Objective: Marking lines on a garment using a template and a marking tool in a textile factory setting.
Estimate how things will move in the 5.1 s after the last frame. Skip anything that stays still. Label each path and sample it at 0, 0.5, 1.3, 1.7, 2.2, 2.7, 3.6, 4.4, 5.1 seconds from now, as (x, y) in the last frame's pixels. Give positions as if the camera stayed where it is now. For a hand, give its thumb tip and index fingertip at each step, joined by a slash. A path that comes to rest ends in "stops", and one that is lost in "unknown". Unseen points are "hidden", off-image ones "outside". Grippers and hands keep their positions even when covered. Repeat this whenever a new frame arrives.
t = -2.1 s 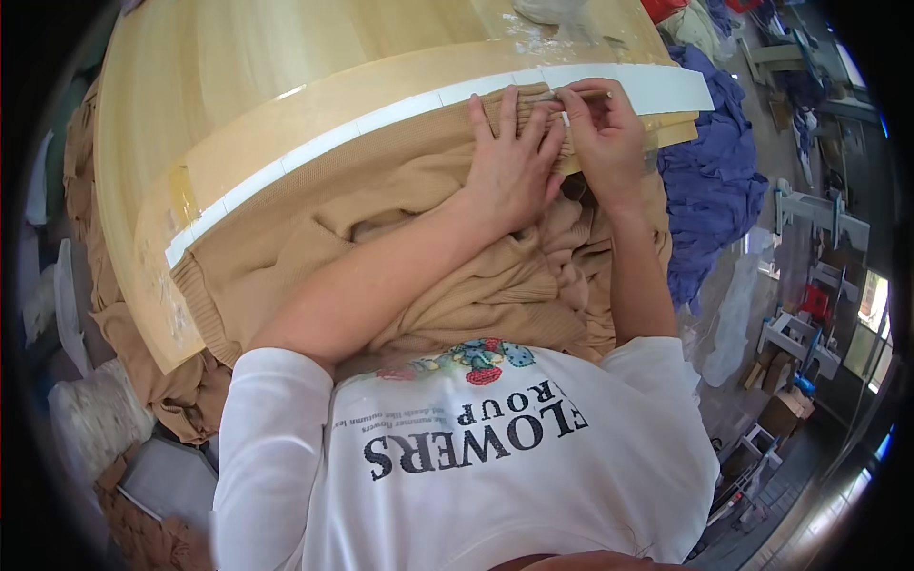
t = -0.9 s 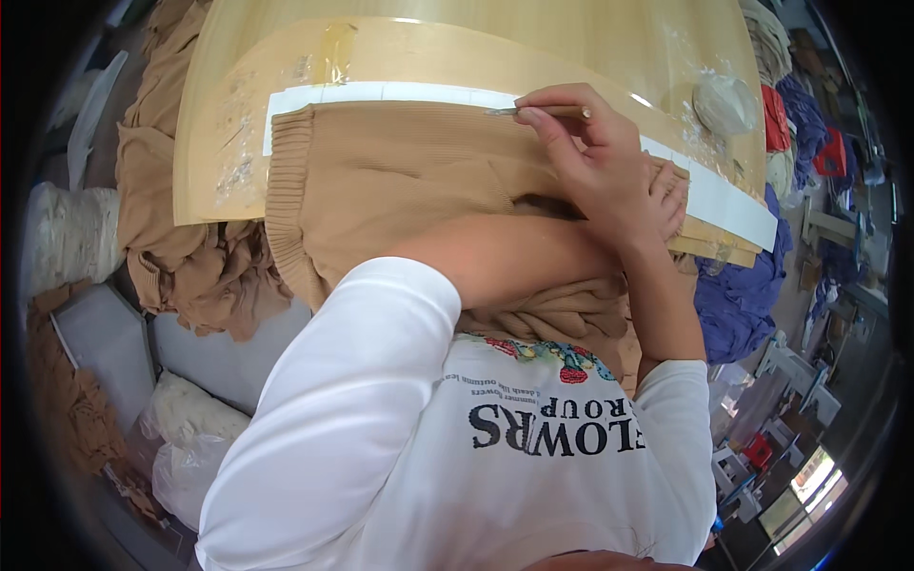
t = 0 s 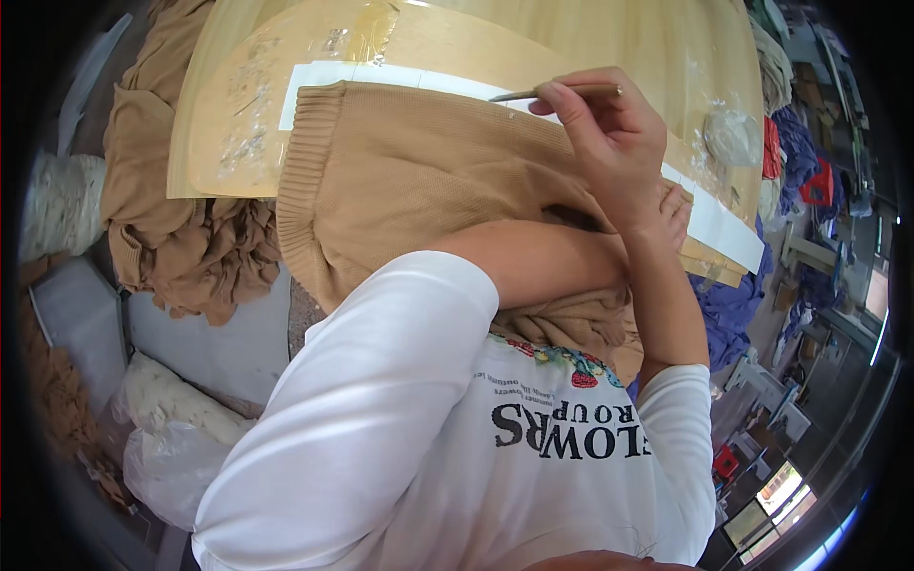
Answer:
thin marking brush: (554, 93) (449, 87) (764, 149) (777, 158) (455, 97) (439, 36) hidden hidden (849, 188)
tan knit sweater: (436, 168) (446, 184) (473, 204) (473, 204) (473, 204) (513, 198) (781, 109) (514, 71) (569, 46)
left hand: (670, 254)/(685, 223) (675, 252)/(687, 224) (285, 182)/(289, 152) (255, 177)/(259, 153) (252, 213)/(253, 193) (381, 238)/(411, 220) (594, 337)/(590, 328) unknown
right hand: (551, 94)/(555, 87) (440, 97)/(448, 89) (776, 150)/(769, 149) (804, 173)/(794, 163) (454, 99)/(454, 89) (444, 150)/(396, 119) unknown

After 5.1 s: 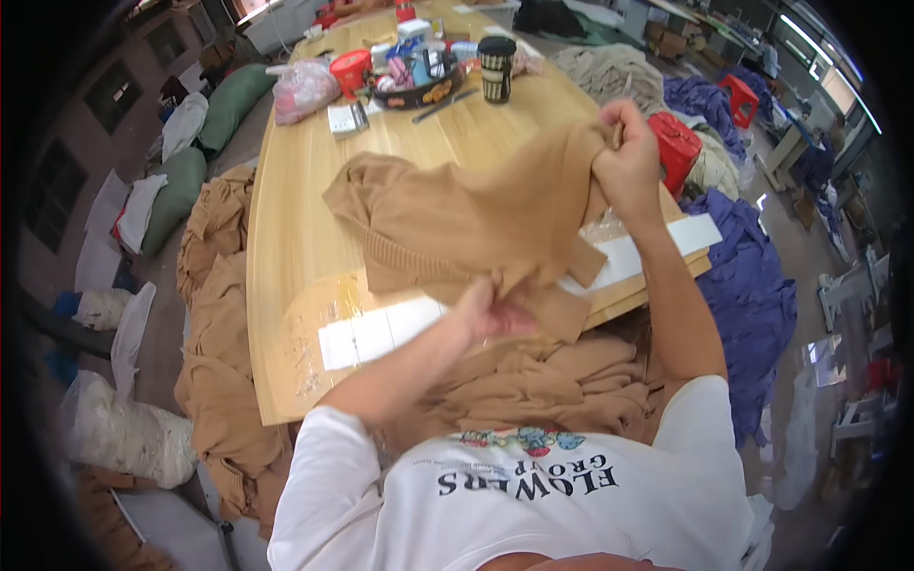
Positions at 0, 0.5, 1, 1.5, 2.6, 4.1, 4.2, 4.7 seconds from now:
thin marking brush: (618, 126) (618, 149) (604, 232) (614, 233) (656, 206) (615, 254) (602, 255) (529, 274)
tan knit sweater: (471, 221) (469, 192) (448, 254) (462, 253) (428, 254) (440, 264) stops
left hand: (501, 267)/(525, 280) (308, 218)/(314, 228) (339, 332)/(338, 335) (353, 331)/(350, 335) (589, 285)/(604, 272) (612, 328)/(619, 285) (611, 323)/(619, 285) (621, 303)/(626, 278)
right hand: (595, 137)/(601, 125) (601, 187)/(591, 177) (602, 262)/(585, 253) (610, 263)/(594, 253) (662, 206)/(657, 196) (616, 248)/(619, 249) (607, 249)/(611, 248) (530, 270)/(533, 264)

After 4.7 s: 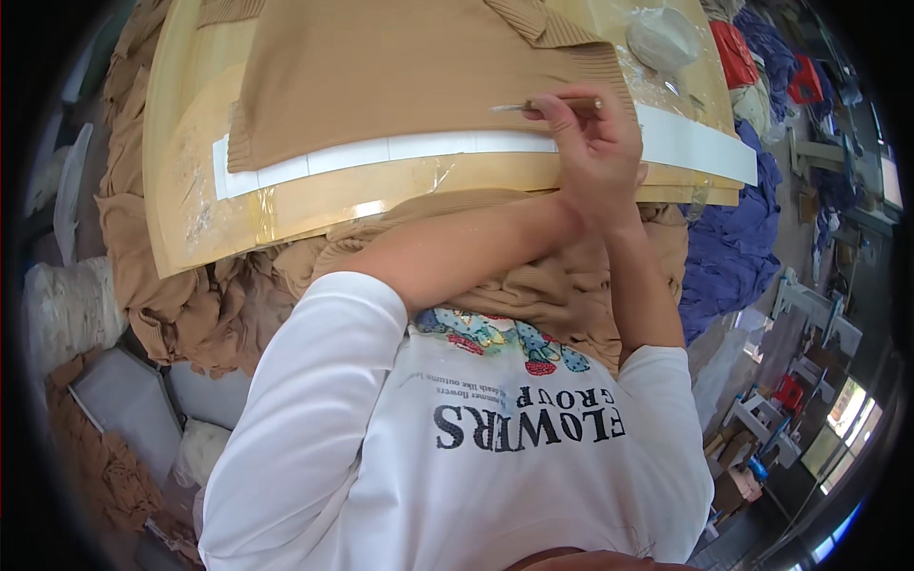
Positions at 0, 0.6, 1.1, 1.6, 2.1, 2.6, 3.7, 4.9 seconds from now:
thin marking brush: (543, 106) (415, 97) (324, 119) (699, 18) (680, 49) hidden hidden hidden
tan knit sweater: (407, 64) (399, 61) (434, 37) (399, 40) (225, 0) hidden hidden hidden
tan knit sweater: (521, 288) (521, 288) (521, 288) (521, 288) (521, 288) (430, 262) (458, 289) (375, 307)
left hand: (632, 187)/(648, 161) (640, 185)/(648, 162) (645, 192)/(652, 166) (458, 0)/outside unknown
right hand: (548, 102)/(554, 94) (404, 98)/(416, 90) (320, 122)/(328, 115) (698, 12)/(701, 14) (681, 70)/(683, 43) (473, 260)/(466, 221) (589, 174)/(579, 157) (237, 150)/(260, 138)

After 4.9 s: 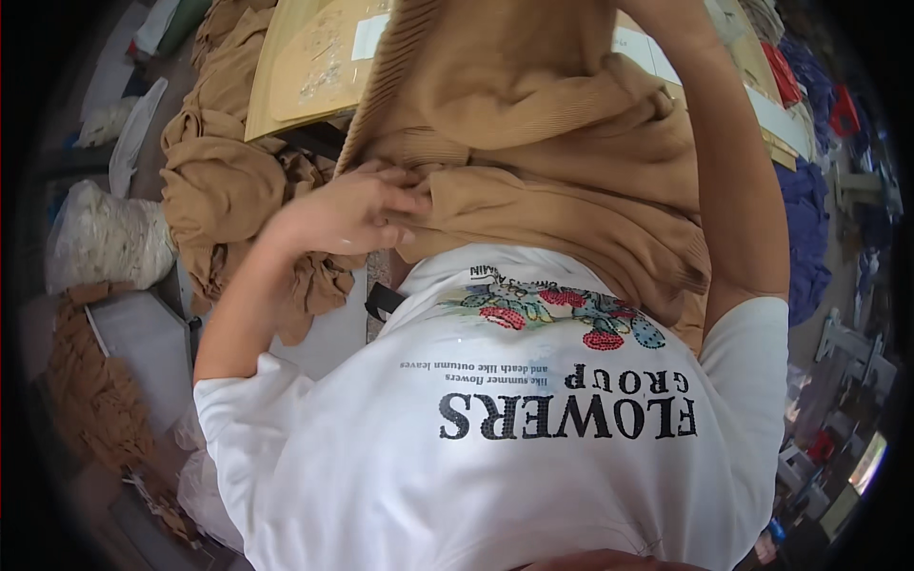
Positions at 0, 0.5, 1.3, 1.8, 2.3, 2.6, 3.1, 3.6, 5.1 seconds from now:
tan knit sweater: (528, 93) (499, 76) (539, 122) (524, 114) (519, 117) (537, 129) (551, 113) (572, 114) (545, 111)
right hand: outside (621, 31)/(605, 21) (792, 119)/(788, 109) (724, 85)/(724, 85) (714, 85)/(713, 86) (707, 88)/(711, 91) (693, 92)/(703, 86) (700, 99)/(706, 91) (773, 56)/(770, 55)

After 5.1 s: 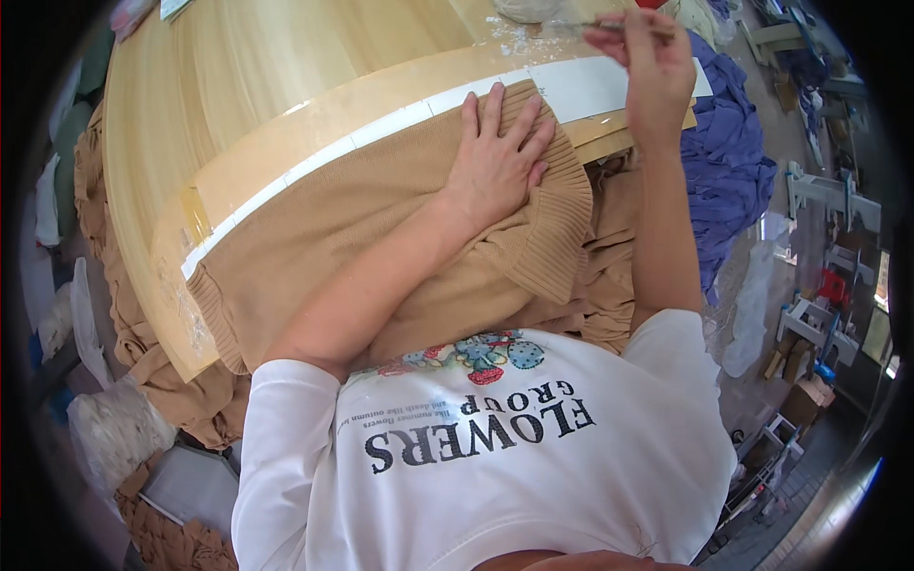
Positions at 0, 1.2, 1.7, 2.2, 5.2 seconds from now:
thin marking brush: (607, 24) (389, 142) (298, 187) (241, 224) hidden
tan knit sweater: (378, 228) (354, 240) (346, 240) (364, 236) (347, 118)
left hand: (544, 163)/(554, 124) (564, 176)/(567, 134) (572, 151)/(571, 111) (579, 149)/(578, 105) unknown
right hand: (632, 15)/(627, 12) (391, 148)/(393, 129) (300, 189)/(300, 176) (242, 223)/(239, 218) outside

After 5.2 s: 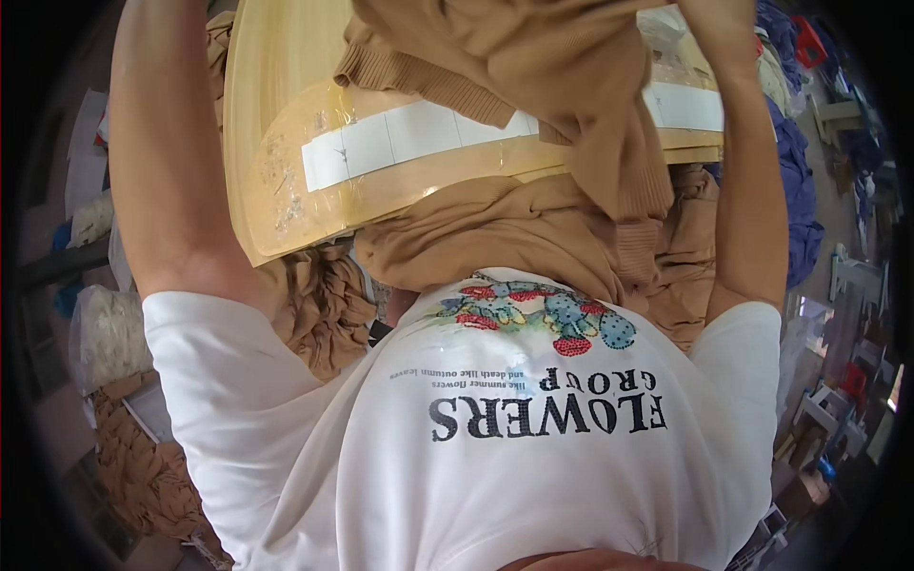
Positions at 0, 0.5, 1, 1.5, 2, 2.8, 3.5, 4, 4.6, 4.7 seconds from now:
thin marking brush: hidden hidden outside hidden hidden (651, 74) (651, 78) (655, 84) (730, 108) (721, 117)
tan knit sweater: (536, 64) (553, 44) (544, 6) (434, 70) (444, 57) (427, 74) (437, 82) (459, 80) (480, 65) (484, 66)
right hand: outside outside (654, 27)/(645, 6) (655, 84)/(650, 69) (620, 87)/(614, 73) (650, 114)/(646, 107) (652, 119)/(646, 111) (658, 122)/(652, 112) (705, 120)/(710, 97) (711, 116)/(718, 91)

